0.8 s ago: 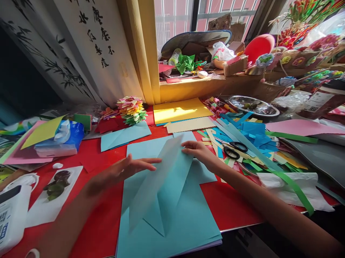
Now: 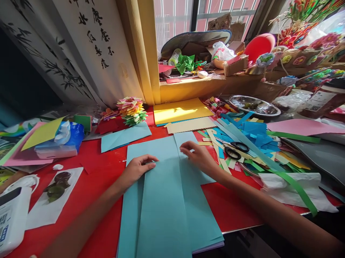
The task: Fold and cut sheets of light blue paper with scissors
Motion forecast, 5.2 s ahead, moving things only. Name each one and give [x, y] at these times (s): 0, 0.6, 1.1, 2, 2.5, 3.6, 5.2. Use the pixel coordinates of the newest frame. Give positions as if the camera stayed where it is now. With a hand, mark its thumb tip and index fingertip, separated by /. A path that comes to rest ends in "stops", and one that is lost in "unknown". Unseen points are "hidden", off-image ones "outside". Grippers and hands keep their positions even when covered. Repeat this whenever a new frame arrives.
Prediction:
light blue paper strip: [195, 161] [195, 161] [195, 161] [178, 162] [135, 151] [113, 139] hidden
left hand: [157, 162]/[158, 161] [148, 157]/[148, 153] [140, 150]/[140, 146] [127, 142]/[128, 136] [121, 139]/[128, 138] unknown
right hand: [181, 150]/[181, 150] [190, 144]/[190, 134] [186, 153]/[188, 139] [185, 138]/[186, 140] [163, 161]/[151, 160] [114, 145]/[111, 143] [154, 139]/[154, 138]

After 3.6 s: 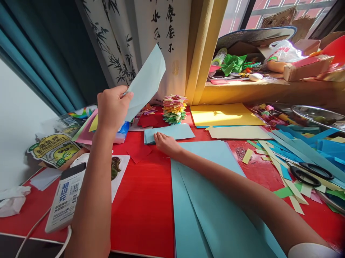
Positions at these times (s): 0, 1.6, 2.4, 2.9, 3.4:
stack of light blue paper strips: hidden [169, 133] [169, 129] [179, 125] [180, 131]
right hand: [160, 139]/[155, 136] [207, 140]/[205, 139] [191, 133]/[193, 131] [203, 120]/[199, 120] [202, 129]/[198, 127]

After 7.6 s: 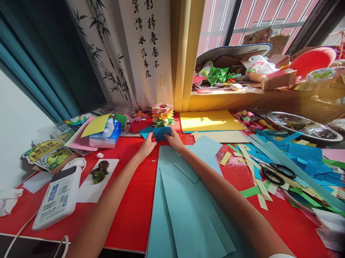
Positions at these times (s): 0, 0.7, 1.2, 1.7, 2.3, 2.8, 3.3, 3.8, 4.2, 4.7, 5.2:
left hand: [155, 140]/[157, 130] [146, 140]/[146, 134] [147, 140]/[151, 134] [150, 140]/[158, 138] [158, 140]/[158, 137] [157, 140]/[154, 129] [156, 139]/[156, 133] [157, 140]/[156, 139] [157, 137]/[154, 130] [157, 139]/[156, 138] [157, 139]/[156, 141]

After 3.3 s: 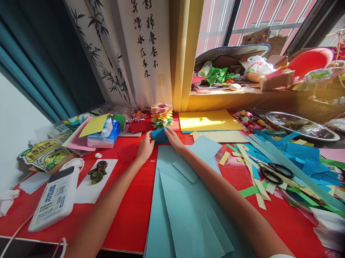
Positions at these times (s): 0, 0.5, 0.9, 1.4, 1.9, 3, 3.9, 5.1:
small bright blue paper squares: [159, 135] [159, 136] [159, 136] [159, 133] [158, 134] [160, 132] [126, 142] [126, 142]
left hand: [155, 139]/[154, 133] [155, 140]/[155, 139] [156, 137]/[153, 130] [156, 139]/[155, 138] [156, 139]/[155, 141] [145, 143]/[144, 143] [130, 168]/[120, 170] [185, 167]/[178, 159]
right hand: [165, 128]/[161, 131] [162, 133]/[161, 132] [163, 133]/[161, 132] [164, 132]/[164, 132] [164, 134]/[163, 134] [166, 131]/[170, 132] [127, 141]/[129, 138] [211, 141]/[211, 142]

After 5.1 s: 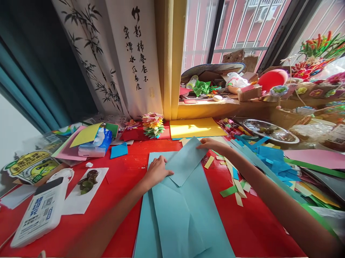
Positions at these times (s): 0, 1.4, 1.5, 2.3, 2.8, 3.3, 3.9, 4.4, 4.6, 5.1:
wide light blue paper sheet: [177, 219] [177, 219] [177, 219] [177, 219] [177, 219] [182, 213] [176, 151] [177, 154] stops
stack of light blue paper strips: [186, 161] [154, 140] [154, 140] [152, 146] [147, 144] stops
left hand: [174, 172]/[167, 164] [137, 142]/[137, 139] [136, 144]/[136, 139] [138, 148]/[140, 145] [163, 180]/[165, 165] [167, 177]/[164, 172] [154, 148]/[155, 145] [157, 155]/[157, 149] [160, 154]/[159, 149] [158, 150]/[158, 148]
right hand: [197, 147]/[197, 148] [173, 136]/[172, 136] [171, 137]/[171, 137] [173, 142]/[172, 136] [183, 167]/[179, 162] [184, 171]/[180, 163] [203, 148]/[195, 147] [200, 153]/[198, 146] [199, 154]/[195, 148] [198, 154]/[194, 150]

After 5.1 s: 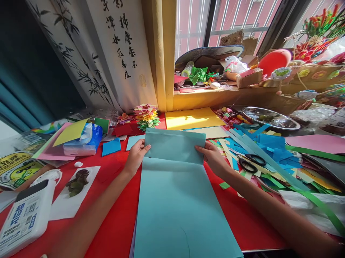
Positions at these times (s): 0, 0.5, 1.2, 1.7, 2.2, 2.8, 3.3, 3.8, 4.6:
wide light blue paper sheet: [175, 146] [175, 147] [175, 146] [183, 180] [179, 170] stops
left hand: [152, 145]/[153, 143] [152, 145]/[153, 144] [154, 145]/[153, 142] [159, 155]/[160, 151] [154, 145]/[154, 136] [153, 144]/[154, 136] stops
right hand: [196, 146]/[191, 143] [196, 146]/[191, 143] [197, 145]/[192, 144] [191, 160]/[185, 162] [185, 162]/[181, 164] [183, 163]/[181, 166] [183, 164]/[180, 166] [183, 160]/[185, 168] [183, 161]/[183, 167]

